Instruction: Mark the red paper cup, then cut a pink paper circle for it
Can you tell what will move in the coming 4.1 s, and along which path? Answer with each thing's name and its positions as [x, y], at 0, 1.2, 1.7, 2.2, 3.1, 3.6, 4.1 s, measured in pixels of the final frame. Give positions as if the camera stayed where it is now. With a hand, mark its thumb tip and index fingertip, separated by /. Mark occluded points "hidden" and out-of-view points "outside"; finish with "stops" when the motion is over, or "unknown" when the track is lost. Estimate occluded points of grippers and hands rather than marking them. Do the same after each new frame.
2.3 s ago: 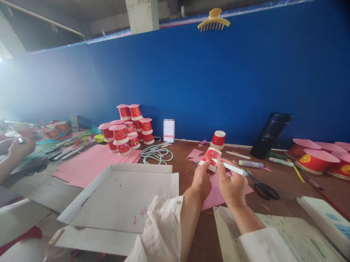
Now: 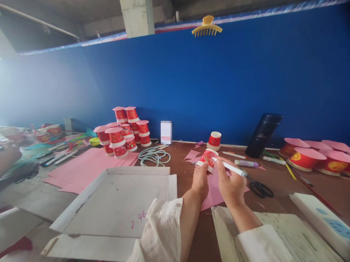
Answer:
left hand: [209, 160]/[213, 165] [214, 161]/[216, 163] [213, 161]/[215, 159] [213, 162]/[215, 162] [204, 160]/[206, 157] stops

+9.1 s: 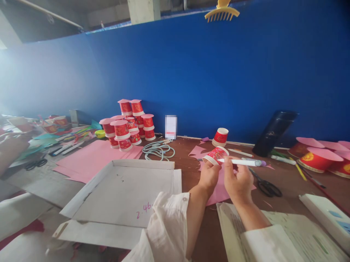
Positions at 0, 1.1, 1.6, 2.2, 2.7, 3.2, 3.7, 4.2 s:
red paper cup: [217, 156] [216, 156] [218, 157] [219, 158] [217, 157] [220, 151] [230, 158] [233, 158]
white marker: [238, 162] [246, 164] [245, 164] [246, 163] [252, 164] [245, 165] [249, 168] [252, 168]
left hand: [222, 166]/[225, 159] [220, 165]/[217, 166] [223, 167]/[222, 164] [225, 170]/[228, 161] [218, 163]/[218, 157] [212, 155]/[214, 156] [219, 159]/[222, 159] [219, 159]/[221, 161]
right hand: [226, 159]/[224, 157] [233, 157]/[230, 156] [233, 157]/[231, 153] [235, 156]/[232, 153] [240, 156]/[238, 152] [237, 153]/[237, 153] [237, 151]/[228, 154] [240, 151]/[237, 152]

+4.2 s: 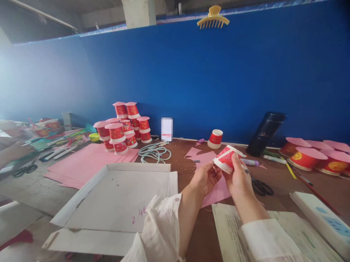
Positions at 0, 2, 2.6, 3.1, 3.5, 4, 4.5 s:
red paper cup: [226, 159] [188, 157] [195, 169] [224, 165] [217, 174] [221, 180] [221, 182]
white marker: [244, 168] [237, 177] [240, 196] [244, 172] [234, 175] [234, 179] [234, 181]
cut pink paper sheet: [219, 188] [214, 178] stops
left hand: [214, 161]/[216, 162] [182, 166]/[182, 163] [187, 174]/[188, 173] [210, 165]/[212, 167] [207, 162]/[205, 156] [221, 178]/[220, 165] [224, 179]/[223, 166]
right hand: [233, 152]/[231, 154] [236, 179]/[230, 169] [245, 201]/[234, 189] [225, 169]/[231, 156] [218, 178]/[223, 164] [219, 185]/[220, 168] [219, 187]/[219, 169]

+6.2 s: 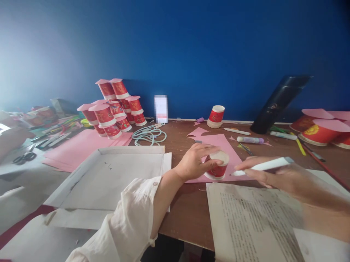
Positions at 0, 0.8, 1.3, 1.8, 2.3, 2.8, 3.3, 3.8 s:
white marker: hidden [236, 176] [230, 177] [233, 177] [238, 175] [243, 167] [240, 160] [239, 150]

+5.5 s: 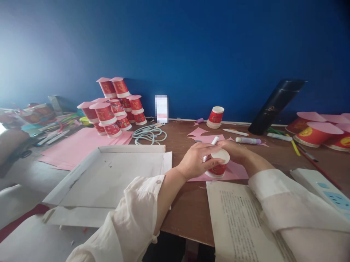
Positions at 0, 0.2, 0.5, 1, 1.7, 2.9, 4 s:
white marker: hidden [209, 142] [205, 142] [263, 131] [214, 182] [222, 190] hidden

